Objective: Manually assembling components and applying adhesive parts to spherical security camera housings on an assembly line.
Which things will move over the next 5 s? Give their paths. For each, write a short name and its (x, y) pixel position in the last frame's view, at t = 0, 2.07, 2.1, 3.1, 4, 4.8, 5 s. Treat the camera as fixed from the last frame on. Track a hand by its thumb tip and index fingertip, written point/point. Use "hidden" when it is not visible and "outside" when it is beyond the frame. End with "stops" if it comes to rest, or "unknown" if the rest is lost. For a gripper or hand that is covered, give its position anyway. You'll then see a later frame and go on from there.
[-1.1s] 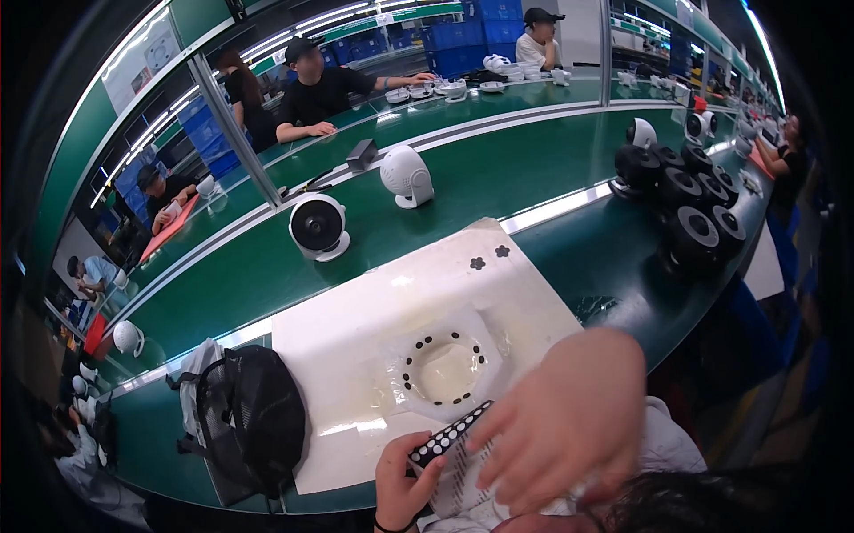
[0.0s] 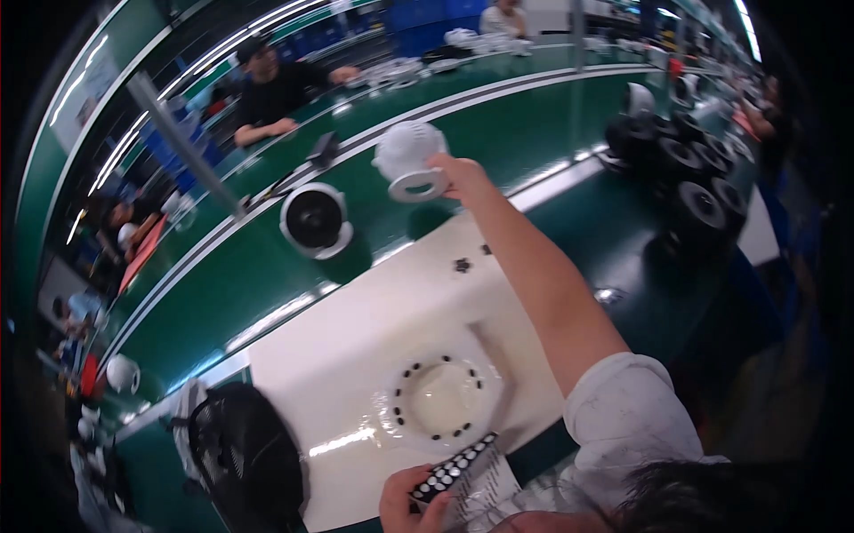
white spherical camera housing: (412, 160) (421, 399) stops
black adhesive sheet with white dots: (467, 482) (469, 511) (470, 509) (469, 518) (476, 501) (475, 483) (473, 483)
left hand: (438, 493)/(423, 469) (462, 498)/(409, 481) (463, 499)/(408, 482) (443, 491)/(424, 490) (448, 487)/(429, 481) (441, 473)/(424, 462) (441, 474)/(424, 462)
right hand: (426, 161)/(433, 169) (473, 500)/(437, 492) (472, 499)/(437, 492) (458, 504)/(438, 499) (466, 475)/(430, 495) (445, 346)/(407, 336) (448, 353)/(419, 349)

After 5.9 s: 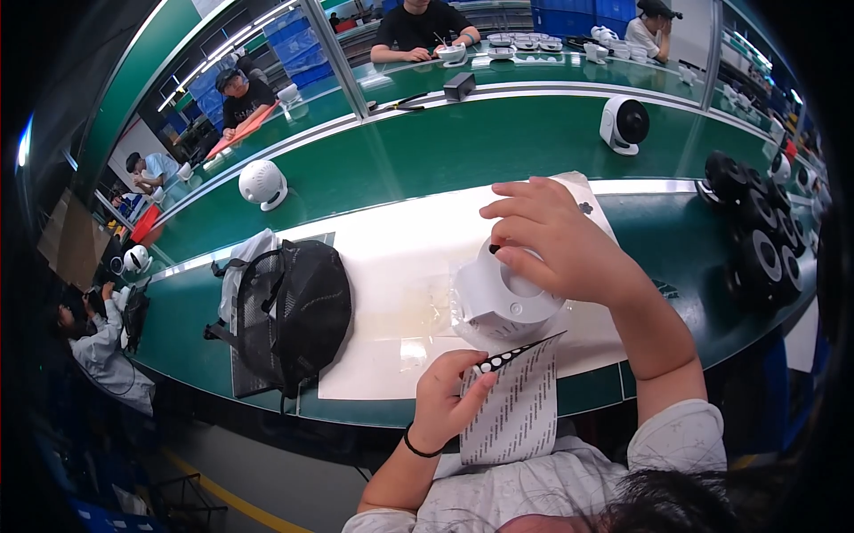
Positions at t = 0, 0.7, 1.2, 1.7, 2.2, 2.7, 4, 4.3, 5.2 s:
black adhesive sheet with white dots: (514, 400) (342, 458) (270, 493) outside (252, 416) hidden hidden hidden hidden
black sheet full of adhesive pads: hidden hidden hidden hidden hidden hidden (214, 405) (179, 445) (403, 392)
left hand: (490, 375)/(482, 356) (268, 439)/(276, 445) (191, 484)/(200, 501) (192, 529)/(197, 525) (235, 425)/(232, 421) (223, 433)/(218, 430) (172, 398)/(178, 398) (117, 439)/(124, 419) (381, 416)/(345, 393)
right hand: (512, 253)/(507, 245) (511, 288)/(506, 236) (520, 283)/(516, 225) (547, 246)/(545, 199) (663, 194)/(661, 177) (642, 198)/(637, 191) (698, 264)/(681, 244) (676, 265)/(648, 254) (448, 412)/(427, 350)

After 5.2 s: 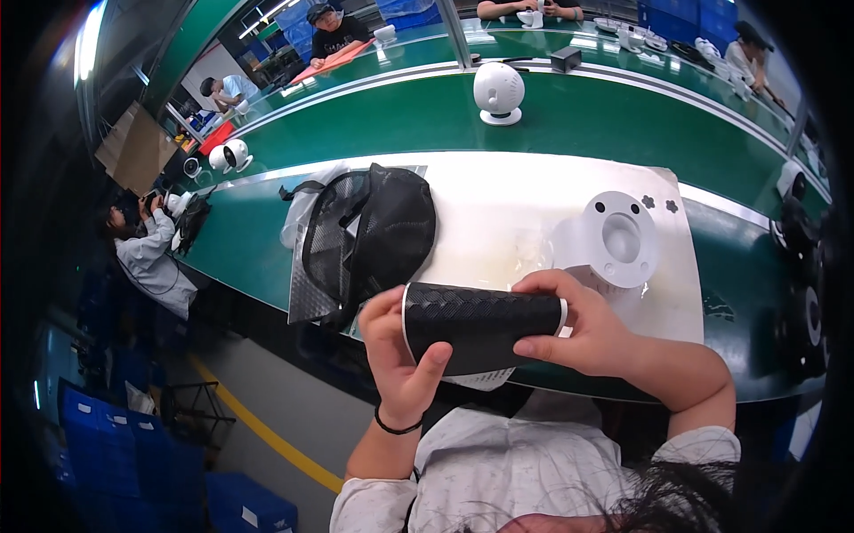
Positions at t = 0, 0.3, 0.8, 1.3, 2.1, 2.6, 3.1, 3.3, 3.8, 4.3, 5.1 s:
black sheet full of adhesive pads: (480, 328) (478, 338) (481, 346) (491, 354) (496, 351) (499, 349) (567, 352) stops
left hand: (451, 348)/(417, 316) (468, 364)/(426, 294) (472, 360)/(432, 329) (466, 364)/(442, 345) (468, 358)/(449, 351) (476, 355)/(460, 349) (552, 336)/(557, 316) (557, 324)/(554, 308) (561, 326)/(557, 312) (556, 331)/(555, 313) (560, 334)/(559, 317)
right hand: (520, 359)/(513, 291) (517, 357)/(510, 304) (522, 354)/(513, 309) (525, 346)/(521, 327) (575, 344)/(570, 338) (565, 354)/(541, 340) (620, 276)/(608, 235) (624, 285)/(610, 253) (650, 276)/(655, 271) (657, 303)/(648, 283) (636, 254)/(636, 190)

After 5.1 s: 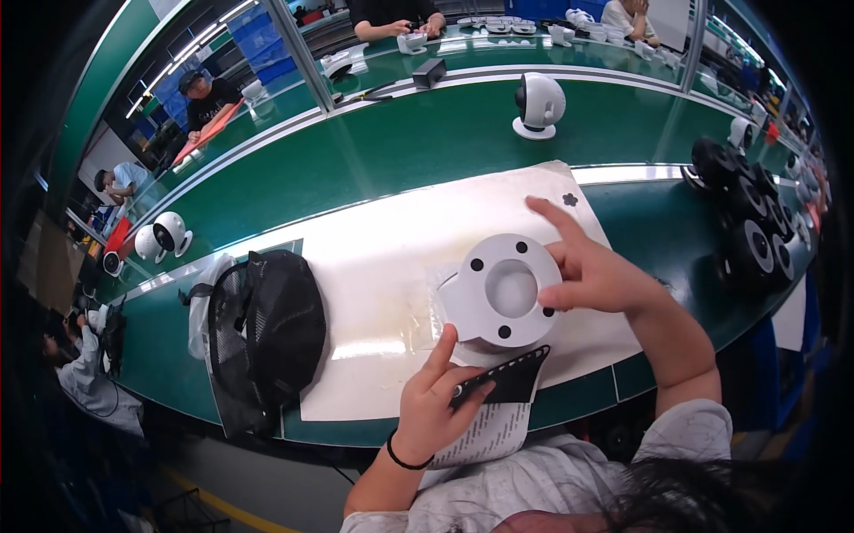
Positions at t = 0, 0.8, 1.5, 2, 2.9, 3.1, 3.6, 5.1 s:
white spherical camera housing: (502, 290) (474, 97) (682, 146) stops
white spherical camera housing: (538, 104) (538, 104) (580, 98) (547, 212) (485, 302) stops
black sheet full of adhesive pads: (496, 396) (467, 413) (466, 410) (453, 400) (465, 427) (455, 429) (470, 429) (515, 413)
left hand: (484, 385)/(476, 373) (445, 416)/(427, 401) (443, 414)/(430, 396) (427, 385)/(418, 376) (435, 423)/(423, 421) (434, 419)/(422, 416) (449, 419)/(439, 415) (488, 408)/(484, 394)
right hand: (540, 291)/(526, 211) (460, 171)/(450, 157) (571, 135)/(578, 129) (602, 158)/(588, 166) (506, 400)/(497, 380) (504, 417)/(498, 412) (505, 403)/(483, 403) (538, 247)/(529, 160)

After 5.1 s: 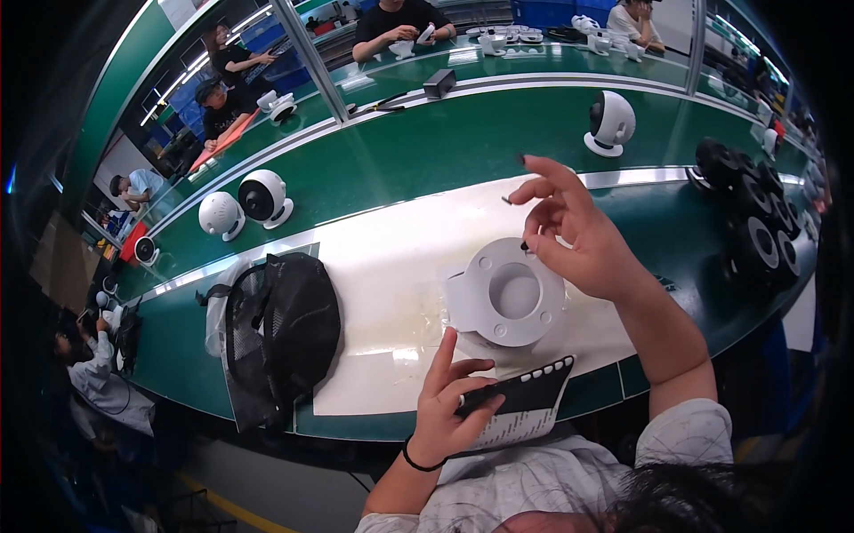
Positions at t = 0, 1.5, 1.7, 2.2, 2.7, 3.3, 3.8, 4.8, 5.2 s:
black sheet full of adhesive pads: (520, 401) (510, 421) (509, 424) (505, 417) (500, 421) (490, 428) (470, 433) (501, 419) (500, 419)
left hand: (495, 397)/(491, 381) (494, 411)/(484, 394) (493, 411)/(486, 396) (488, 401)/(483, 386) (487, 404)/(479, 390) (471, 413)/(459, 400) (452, 417)/(441, 411) (476, 407)/(468, 390) (474, 407)/(468, 394)
right hand: (537, 240)/(525, 161) (506, 309)/(470, 273) (519, 328)/(499, 308) (506, 346)/(506, 345) (508, 376)/(494, 352) (499, 407)/(477, 381) (492, 415)/(482, 408) (537, 353)/(537, 346) (547, 357)/(543, 321)

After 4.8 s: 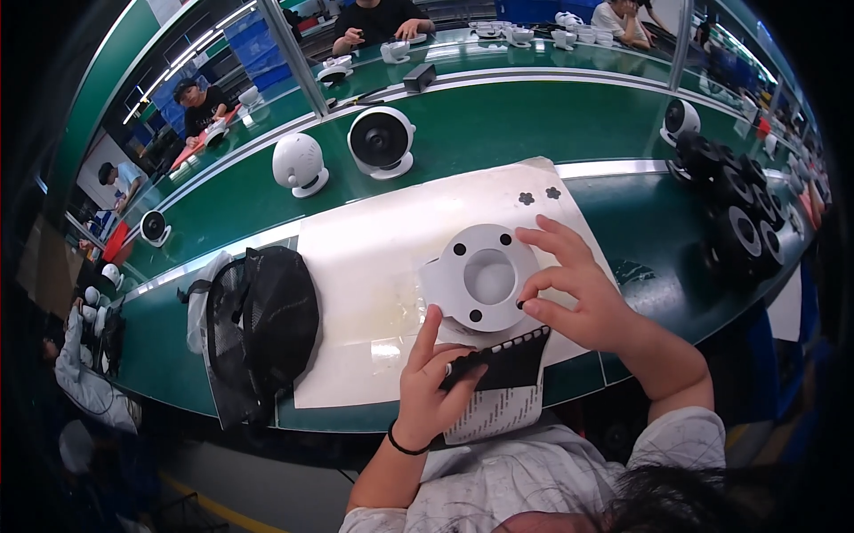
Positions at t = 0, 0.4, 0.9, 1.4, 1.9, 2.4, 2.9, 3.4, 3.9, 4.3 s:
white spherical camera housing: (480, 278) (480, 278) (505, 172) (557, 118) (593, 119) stops
black sheet full of adhesive pads: (502, 380) (500, 381) (485, 384) (488, 389) stops
left hand: (477, 371)/(470, 352) (474, 372)/(469, 358) (461, 382)/(449, 367) (458, 390)/(445, 374) (466, 382)/(456, 366) stops
right hand: (532, 310)/(531, 305) (541, 315)/(536, 280) (531, 154)/(525, 158) (517, 163)/(522, 159) (515, 181)/(518, 174) (516, 188)/(517, 182) stops

